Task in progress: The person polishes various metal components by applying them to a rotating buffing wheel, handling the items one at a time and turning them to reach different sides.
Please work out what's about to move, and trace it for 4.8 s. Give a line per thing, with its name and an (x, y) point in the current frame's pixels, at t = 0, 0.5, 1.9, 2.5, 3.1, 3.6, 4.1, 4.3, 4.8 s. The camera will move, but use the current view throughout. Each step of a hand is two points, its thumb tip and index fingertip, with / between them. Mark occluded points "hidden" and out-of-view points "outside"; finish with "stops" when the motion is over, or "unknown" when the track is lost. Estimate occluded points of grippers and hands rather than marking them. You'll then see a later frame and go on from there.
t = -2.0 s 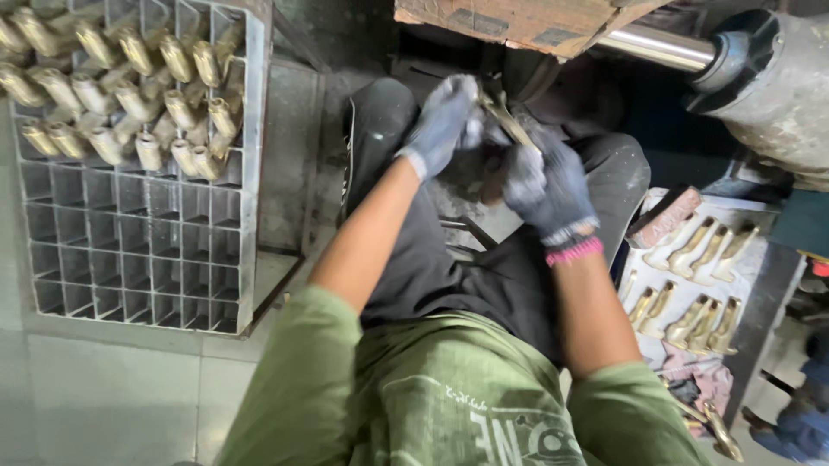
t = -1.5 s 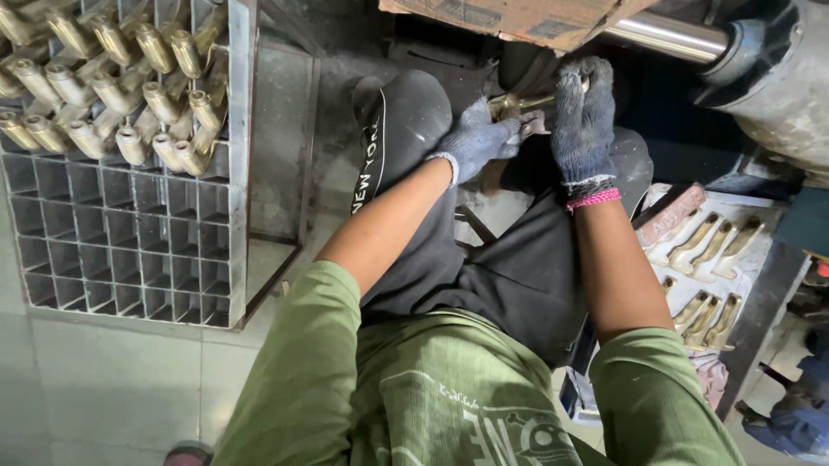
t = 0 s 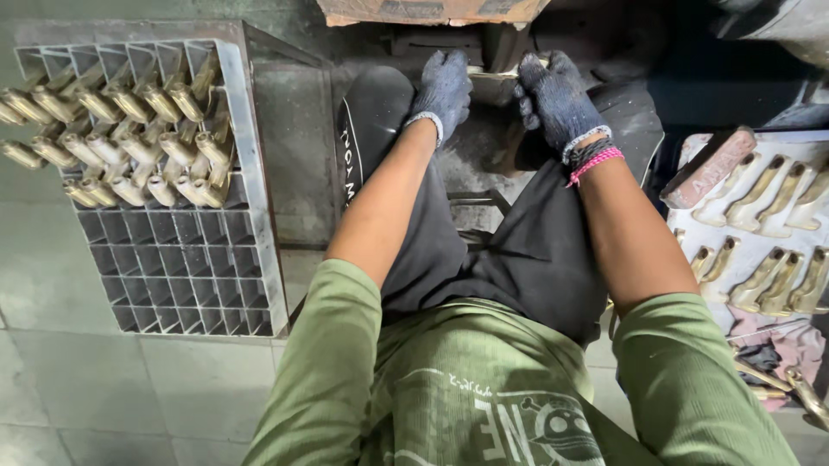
brass lever handle: (494, 75) (520, 110) (531, 73) (504, 84) (506, 117) (491, 95) (517, 148) (526, 179) (523, 157)
left hand: (457, 49)/(462, 69) (477, 75)/(493, 83) (501, 68)/(517, 63) (468, 64)/(490, 60) (496, 77)/(508, 83) (490, 68)/(499, 73) (501, 103)/(523, 87) (503, 135)/(528, 108) (516, 149)/(533, 146)
right hand: (524, 59)/(526, 69) (526, 138)/(550, 100) (521, 75)/(536, 73) (505, 96)/(527, 93) (533, 100)/(483, 117) (496, 64)/(479, 63) (542, 179)/(511, 166) (563, 225)/(531, 199) (485, 204)/(485, 181)

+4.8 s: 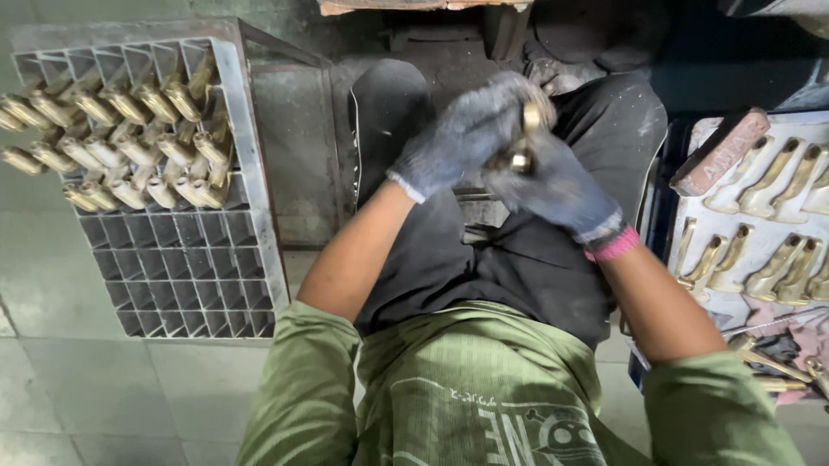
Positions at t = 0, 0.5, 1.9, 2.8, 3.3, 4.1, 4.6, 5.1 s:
brass lever handle: (527, 132) (488, 103) (486, 86) (512, 155) (521, 147) (464, 70) (511, 135) (493, 118)
left hand: (519, 123)/(535, 119) (481, 76)/(487, 87) (474, 61)/(504, 67) (493, 100)/(515, 86) (489, 105)/(496, 76) (422, 80)/(420, 50) (449, 168)/(467, 147) (456, 83)/(483, 91)
right hand: (492, 183)/(491, 161) (473, 150)/(472, 143) (472, 81)/(503, 67) (489, 230)/(515, 205) (560, 192)/(549, 174) (517, 21)/(493, 44) (507, 125)/(503, 114) (507, 132)/(489, 120)

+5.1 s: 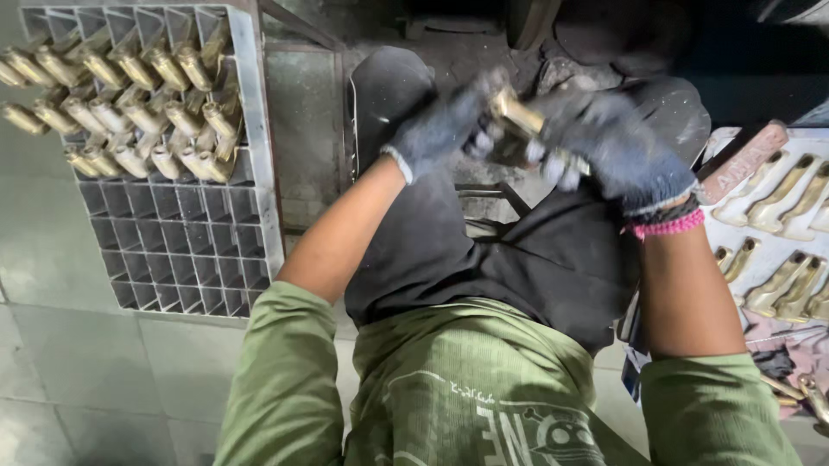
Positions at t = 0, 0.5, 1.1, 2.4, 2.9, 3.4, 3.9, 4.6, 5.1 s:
brass lever handle: (531, 124) (528, 77) (507, 83) (511, 87) (504, 84) (535, 74) (561, 170) (531, 92) (520, 72)
left hand: (495, 84)/(521, 95) (496, 37)/(497, 80) (499, 63)/(511, 81) (520, 79)/(529, 94) (510, 49)/(527, 79) (524, 57)/(536, 91) (543, 260)/(537, 187) (536, 129)/(533, 132) (520, 42)/(530, 74)
right hand: (546, 141)/(527, 126) (572, 43)/(570, 53) (549, 46)/(532, 61) (536, 48)/(515, 60) (545, 38)/(517, 42) (574, 30)/(544, 37) (569, 140)/(572, 118) (555, 58)/(547, 47) (535, 46)/(525, 49)

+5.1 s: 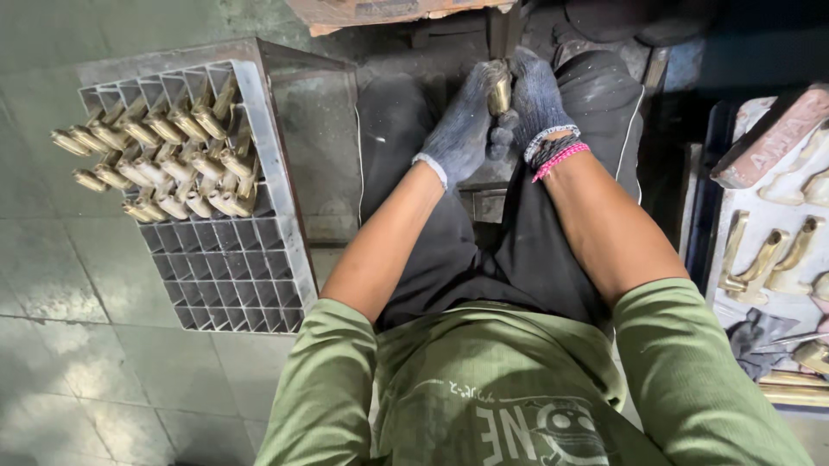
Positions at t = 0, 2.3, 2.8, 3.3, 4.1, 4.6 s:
reddish polishing compound bar: (772, 136) (772, 136) (772, 136) (772, 136) (744, 134) (481, 114)
left hand: (489, 65)/(505, 94) (144, 256)/(165, 245) (731, 243)/(761, 211) (801, 250)/(796, 239) (496, 77)/(503, 73) (457, 95)/(469, 82)
right hand: (515, 58)/(504, 63) (745, 176)/(753, 176) (777, 191)/(786, 180) outside/(825, 239) (720, 116)/(718, 116) (486, 89)/(475, 107)

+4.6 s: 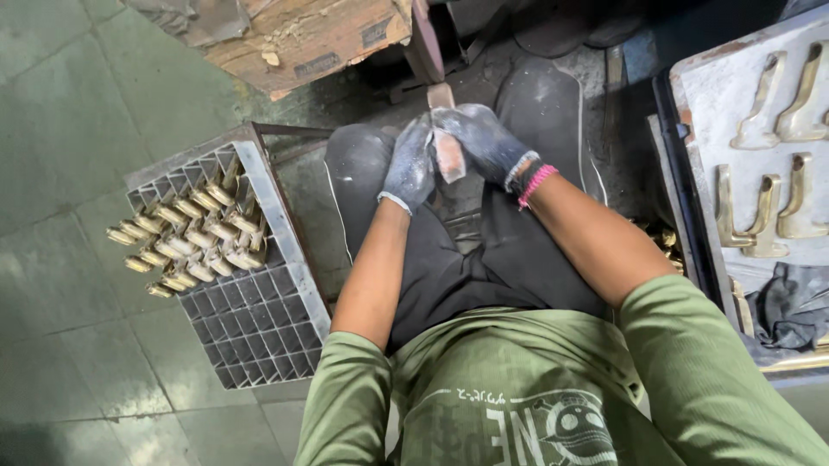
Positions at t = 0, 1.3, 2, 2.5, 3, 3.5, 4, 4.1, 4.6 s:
brass lever handle: hidden hidden (433, 99) (464, 99) (464, 103) (471, 166) (459, 106) (463, 94) (475, 120)
reddish polishing compound bar: (446, 132) (709, 96) stops
left hand: (427, 125)/(435, 113) (447, 119)/(483, 117) (424, 73)/(421, 74) (446, 75)/(446, 71) (447, 87)/(457, 87) (451, 174)/(446, 167) (427, 113)/(447, 111) (435, 106)/(451, 107) (450, 100)/(456, 106)
right hand: (444, 110)/(439, 127) outside (445, 133)/(447, 130) (448, 111)/(450, 122) (445, 104)/(449, 122) (472, 177)/(464, 169) (460, 120)/(467, 92) (461, 107)/(469, 72) (456, 139)/(451, 123)

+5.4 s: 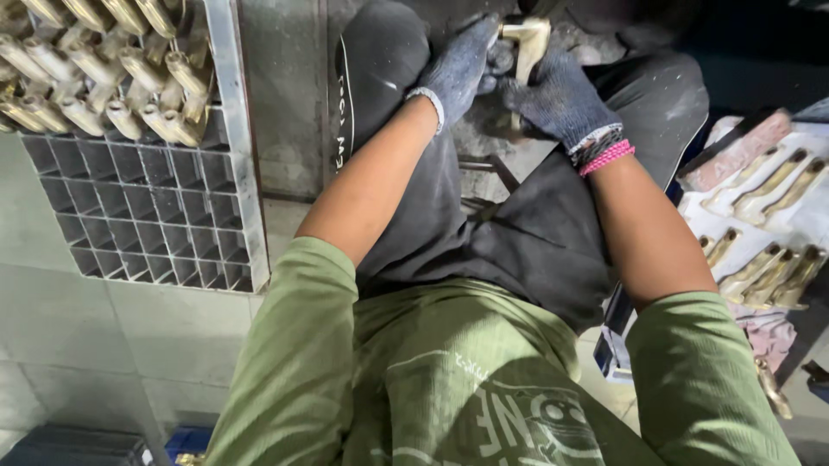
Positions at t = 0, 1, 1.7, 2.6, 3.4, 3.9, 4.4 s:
brass lever handle: (525, 58) (533, 83) (530, 63) (529, 53) (547, 50) (554, 42) (539, 43)
left hand: (494, 21)/(503, 34) (495, 21)/(513, 43) (527, 32)/(549, 42) (532, 19)/(556, 27) (528, 14)/(548, 26) outside/(526, 17) outside/(515, 29)
right hand: (503, 80)/(506, 59) (518, 100)/(524, 85) (518, 81)/(539, 58) (507, 62)/(509, 76) (546, 49)/(542, 68) (561, 38)/(532, 44) (557, 35)/(558, 57)

